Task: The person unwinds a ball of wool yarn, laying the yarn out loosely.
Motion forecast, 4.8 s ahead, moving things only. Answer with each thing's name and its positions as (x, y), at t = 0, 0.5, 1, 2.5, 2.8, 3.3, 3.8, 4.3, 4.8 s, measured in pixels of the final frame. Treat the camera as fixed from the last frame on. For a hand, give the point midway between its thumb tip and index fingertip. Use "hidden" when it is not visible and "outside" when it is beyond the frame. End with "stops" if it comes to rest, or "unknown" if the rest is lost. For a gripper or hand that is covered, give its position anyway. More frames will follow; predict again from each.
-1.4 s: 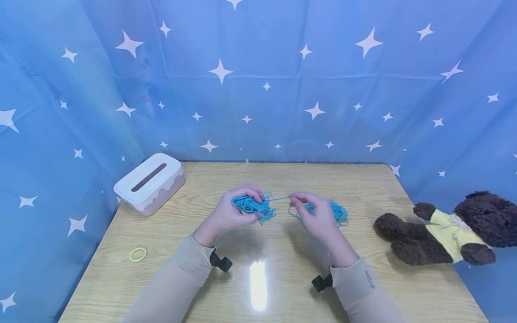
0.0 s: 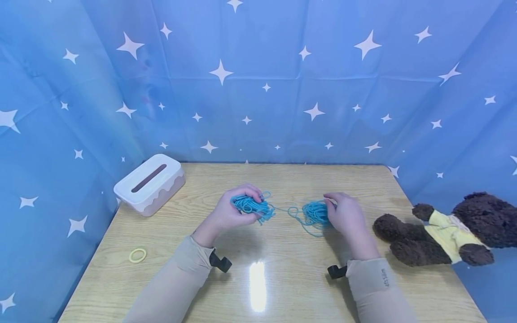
right hand: (329, 197) (280, 207) (302, 197) (327, 197) (286, 202) (299, 200) (335, 185) (350, 193) (334, 195)

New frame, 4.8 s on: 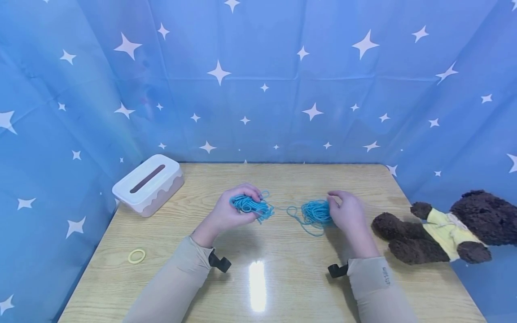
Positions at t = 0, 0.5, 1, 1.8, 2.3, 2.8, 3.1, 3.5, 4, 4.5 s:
right hand: (333, 195) (280, 206) (302, 198) (348, 193) (343, 201) (293, 199) (281, 207) (289, 209) (329, 194) (355, 196)

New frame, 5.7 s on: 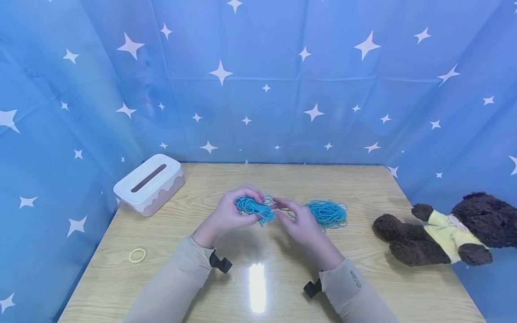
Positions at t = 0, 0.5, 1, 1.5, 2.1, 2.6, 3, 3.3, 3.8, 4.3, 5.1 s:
right hand: (280, 205) (309, 194) (349, 183) (362, 201) (306, 197) (284, 209) (313, 196) (334, 190) (348, 200) (332, 196) (292, 204)

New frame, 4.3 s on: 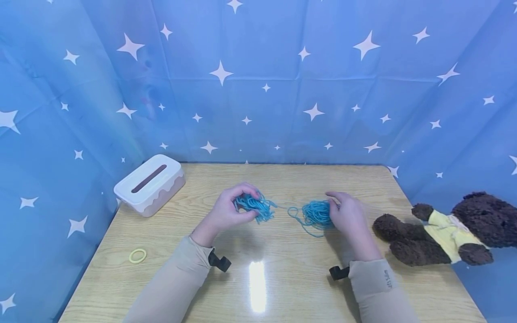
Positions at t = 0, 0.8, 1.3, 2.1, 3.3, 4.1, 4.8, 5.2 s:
right hand: (333, 196) (292, 204) (330, 189) (344, 202) (295, 203) (349, 192) (322, 195) (281, 207)

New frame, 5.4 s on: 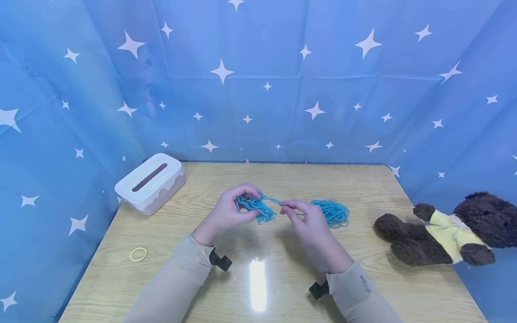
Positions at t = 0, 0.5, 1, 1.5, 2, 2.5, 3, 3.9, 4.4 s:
ball of turquoise wool yarn: (255, 206) (257, 208) (255, 208) (249, 210) (242, 207) stops
right hand: (288, 206) (330, 188) (358, 184) (362, 183) (370, 180) (361, 193) (274, 214) (262, 220) (266, 220)

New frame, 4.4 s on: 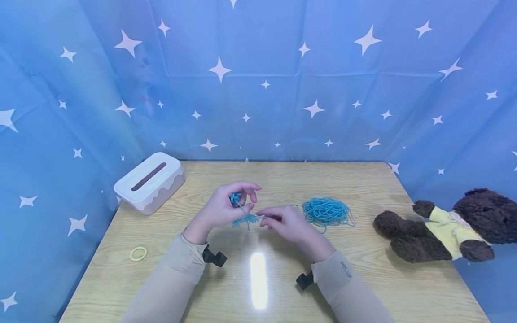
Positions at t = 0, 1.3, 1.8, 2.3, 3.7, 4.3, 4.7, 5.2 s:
ball of turquoise wool yarn: (238, 205) (244, 210) (242, 203) (242, 200) (249, 201) (249, 207) (248, 205) (245, 201)
left hand: (263, 199) (267, 214) (261, 200) (261, 196) (265, 198) (266, 206) (262, 205) (261, 199)
right hand: (265, 218) (318, 187) (355, 177) (341, 198) (312, 193) (343, 175) (371, 171) (348, 200)

